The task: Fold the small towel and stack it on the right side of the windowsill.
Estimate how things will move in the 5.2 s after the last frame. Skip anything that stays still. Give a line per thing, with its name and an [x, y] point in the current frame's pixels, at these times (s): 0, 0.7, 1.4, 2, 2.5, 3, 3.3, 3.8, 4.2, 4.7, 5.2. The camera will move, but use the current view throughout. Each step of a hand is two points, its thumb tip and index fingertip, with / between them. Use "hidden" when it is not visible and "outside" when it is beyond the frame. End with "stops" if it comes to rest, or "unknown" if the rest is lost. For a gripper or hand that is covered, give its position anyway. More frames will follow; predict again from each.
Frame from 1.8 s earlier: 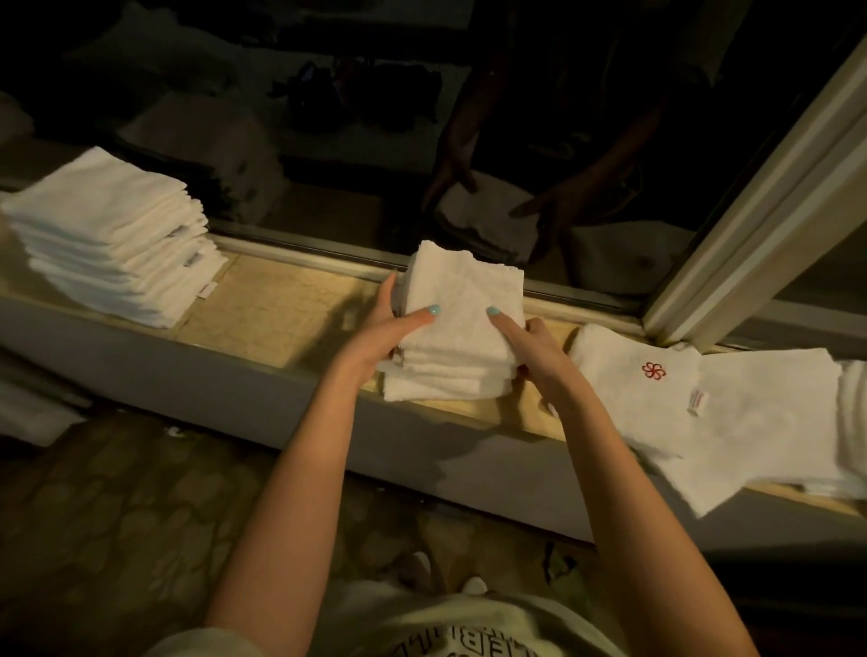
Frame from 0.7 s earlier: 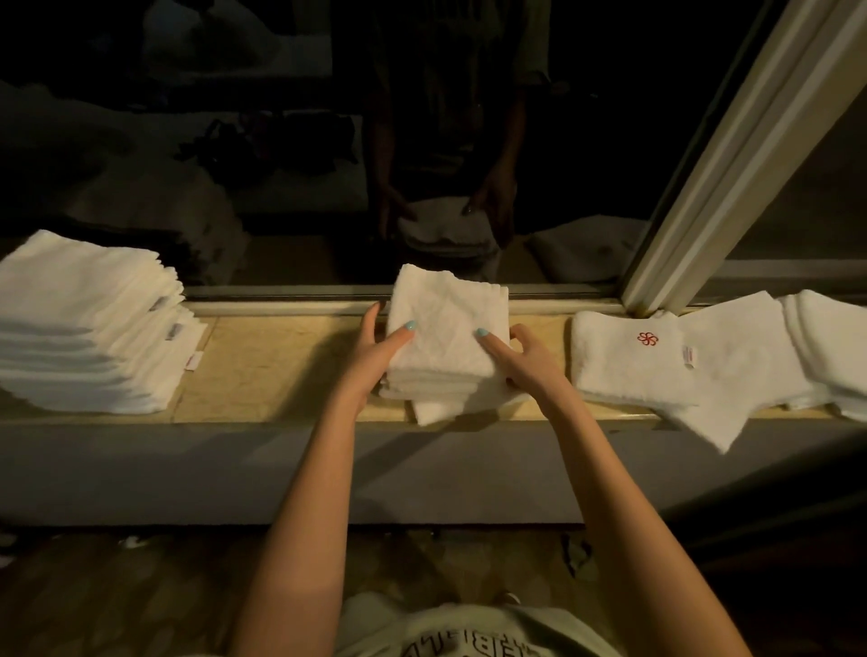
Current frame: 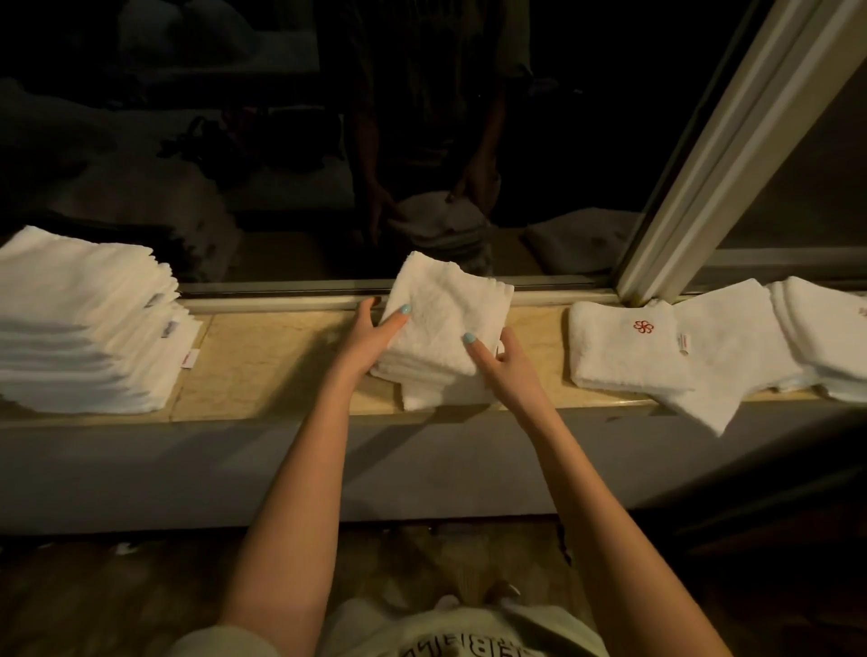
small stack of folded white towels: [442, 322] [459, 329] [457, 312] [460, 320] stops
white towel with red flower and tag: [626, 347] [626, 347] [626, 347] [626, 347] [626, 347] [626, 347] [627, 347] [631, 367] [637, 379] [639, 396] [635, 412]
left hand: [409, 308]/[377, 295] [422, 334]/[398, 319] [429, 339]/[414, 323] [442, 309]/[441, 291] [606, 318]/[604, 295] [608, 339]/[580, 313] [613, 340]/[584, 314] [596, 350]/[578, 332] [599, 363]/[584, 357] [597, 377]/[588, 395] [598, 412]/[584, 427]
right hand: [467, 334]/[483, 326] [503, 327]/[505, 329] [501, 326]/[502, 334] [546, 324]/[548, 326] [693, 337]/[705, 330] [674, 366]/[679, 350] [678, 361]/[681, 339] [701, 348]/[700, 338] [697, 374]/[702, 364] [683, 423]/[679, 435] [676, 442]/[673, 473]

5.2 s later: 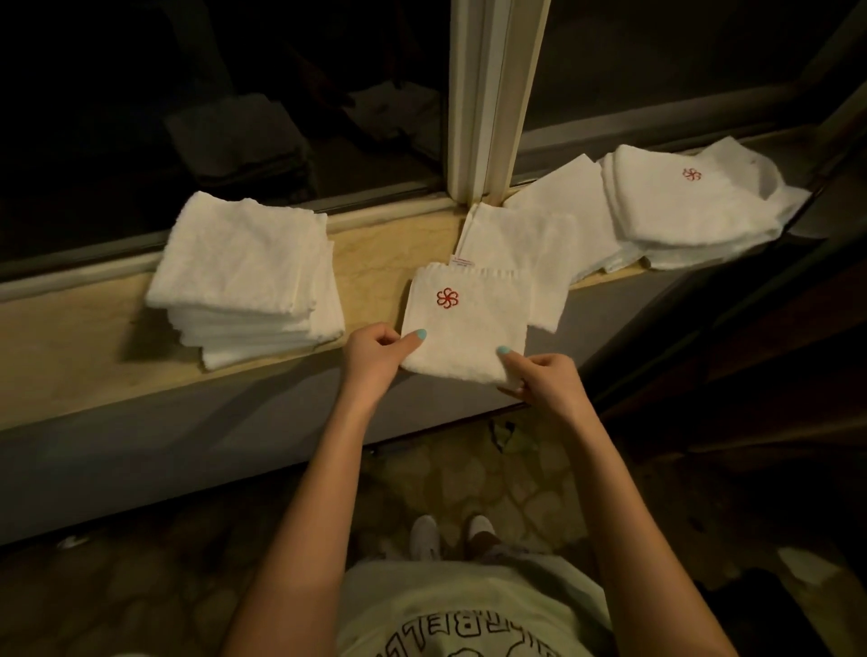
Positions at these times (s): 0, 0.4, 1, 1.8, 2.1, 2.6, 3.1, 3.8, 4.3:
white towel with red flower and tag: [465, 324] [477, 325] [398, 264] [241, 245] [242, 240] [218, 247] stops
plain white folded towel: [526, 255] [526, 255] [526, 255] [526, 255] [526, 255] [526, 255] [510, 268] [514, 269] [498, 281]
left hand: [421, 333]/[404, 352] [448, 340]/[437, 298] [362, 278]/[343, 224] [186, 253]/[171, 216] [185, 248]/[171, 216] [322, 196]/[321, 159] [453, 256]/[455, 247] [457, 271]/[452, 277] [433, 269]/[432, 272]
right hand: [497, 347]/[501, 377] [515, 339]/[535, 292] [448, 280]/[437, 215] [262, 248]/[270, 198] [257, 244]/[267, 199] [430, 209]/[445, 180] [560, 211]/[560, 196] [548, 220]/[557, 230] [542, 246]/[557, 269]

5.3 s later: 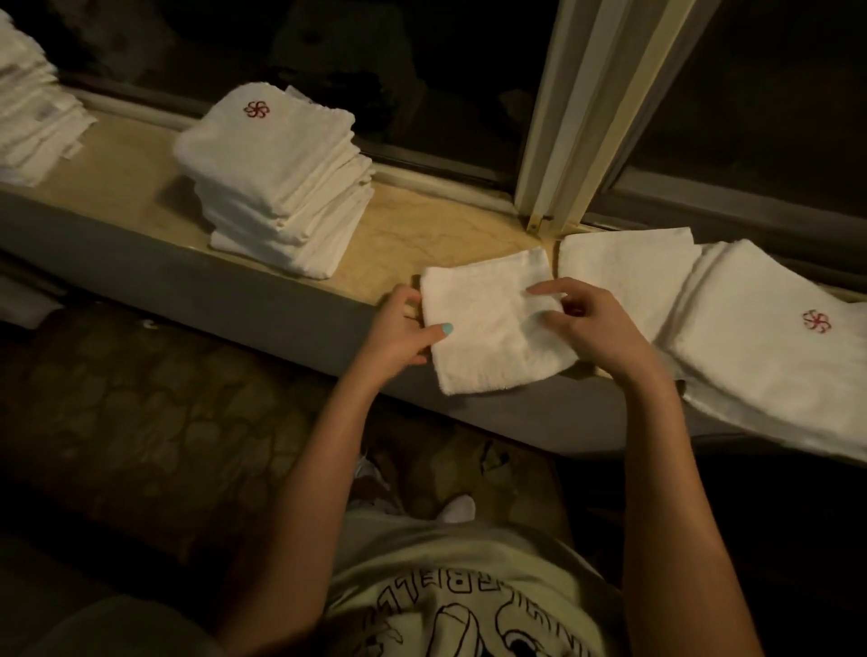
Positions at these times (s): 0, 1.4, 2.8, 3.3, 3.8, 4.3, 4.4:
plain white folded towel: [494, 322] [292, 139] stops
white towel with red flower: [786, 339] [786, 339] [786, 339] [786, 339] [760, 338] [729, 330] [690, 326]
left hand: [451, 324]/[430, 305] [210, 96]/[211, 74] [392, 153]/[410, 132] [661, 248]/[678, 241] [741, 284]/[718, 245] [726, 285]/[742, 211] [682, 288]/[695, 212]
right hand: [539, 309]/[524, 289] [286, 119]/[294, 72] [483, 198]/[509, 188] [820, 323]/[860, 306] outside [821, 340]/[864, 312] [783, 332]/[816, 303]

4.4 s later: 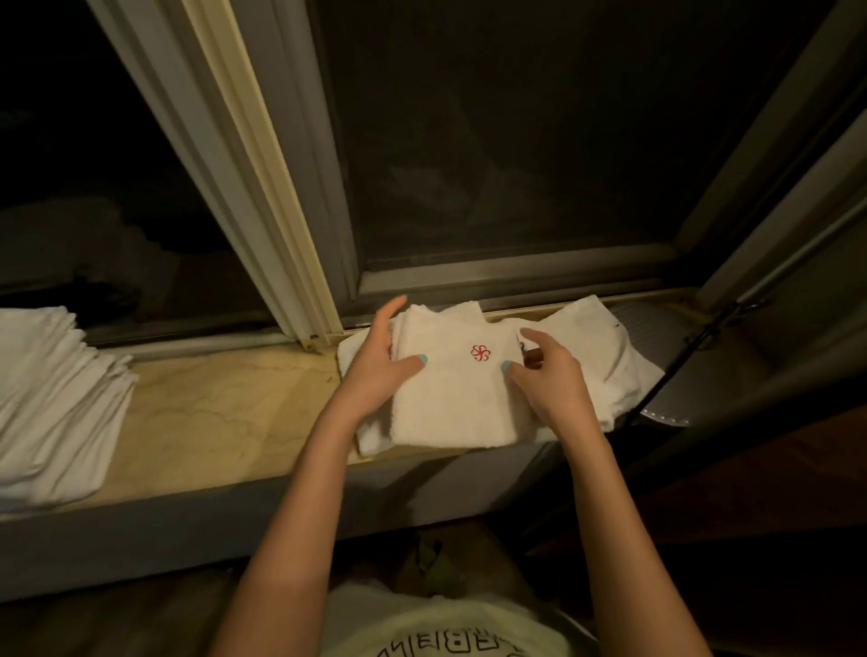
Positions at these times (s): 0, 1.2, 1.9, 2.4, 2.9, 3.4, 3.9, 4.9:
white towel with red flower: [454, 379] [344, 385] outside outside outside stops
plain white folded towel: [355, 359] [355, 359] [355, 359] [355, 359] [355, 359] [355, 359] [392, 379] [390, 412]
left hand: [427, 356]/[408, 296] [289, 370]/[287, 350] outside outside outside [185, 337]/[195, 304] [359, 376]/[346, 339] [347, 393]/[344, 384]
right hand: [508, 358]/[521, 326] [376, 355]/[377, 323] outside outside/[5, 301] [19, 340]/[60, 309] [308, 327]/[331, 305] [431, 359]/[466, 335] [439, 369]/[444, 359]

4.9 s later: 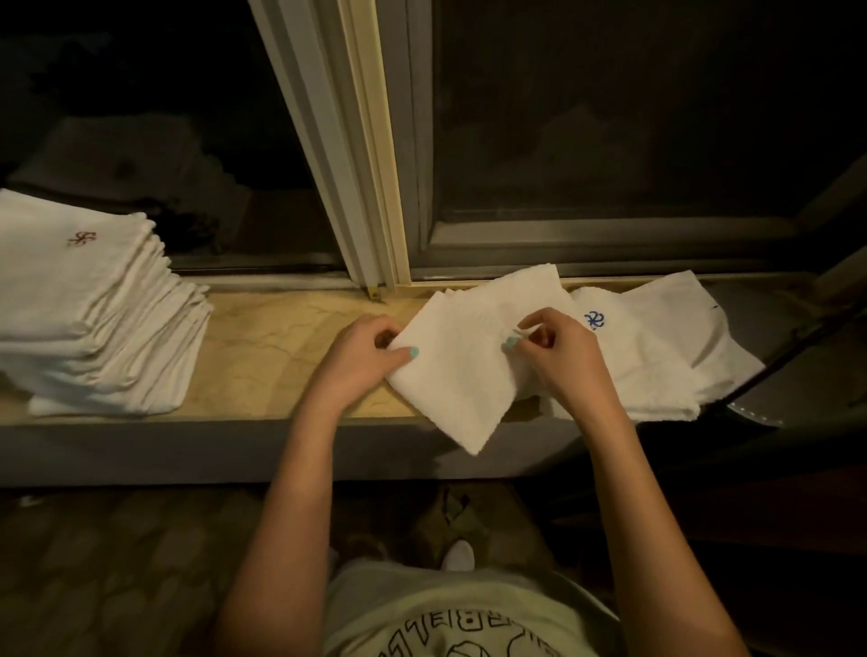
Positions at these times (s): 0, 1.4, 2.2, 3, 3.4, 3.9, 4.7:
plain white folded towel: [455, 370] [452, 371] [457, 372] [454, 405] [453, 453] [366, 418] [35, 234]
left hand: [415, 346]/[411, 337] [452, 318]/[448, 334] [433, 351]/[427, 308] [407, 393]/[394, 346] [409, 453]/[416, 395] [302, 433]/[309, 398] outside
right hand: [512, 333]/[517, 323] [514, 346]/[515, 348] [521, 342]/[526, 346] [473, 426]/[492, 386] [479, 473]/[480, 432] [388, 444]/[388, 384] [5, 235]/[3, 183]

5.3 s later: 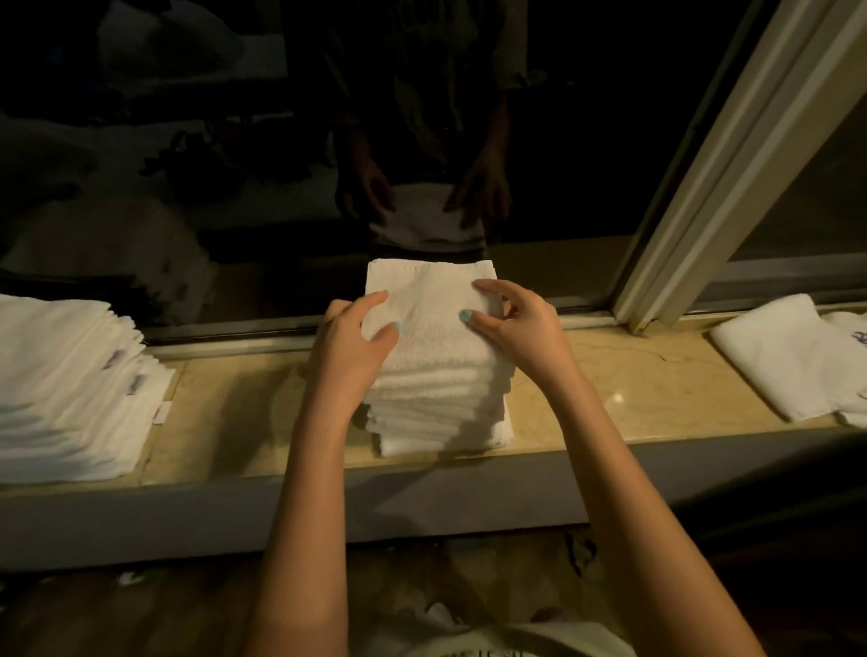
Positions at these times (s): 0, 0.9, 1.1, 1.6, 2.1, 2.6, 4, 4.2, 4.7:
plain white folded towel: [790, 355] [790, 355] [790, 355] [787, 361] [751, 400] [743, 410] [752, 416] [756, 416] [746, 421]
left hand: [391, 319]/[381, 286] [775, 351]/[760, 322] [776, 367]/[758, 337] [745, 342]/[732, 330] [721, 393]/[708, 401] [728, 361]/[725, 334] [740, 385]/[749, 372] [748, 378]/[757, 367] [776, 361]/[777, 355]
right hand: [463, 308]/[473, 279] [865, 365]/outside outside outside [826, 408]/[826, 390] [801, 369]/[793, 348] [828, 409]/[833, 406] [835, 409]/[838, 394] [829, 403]/[827, 396]

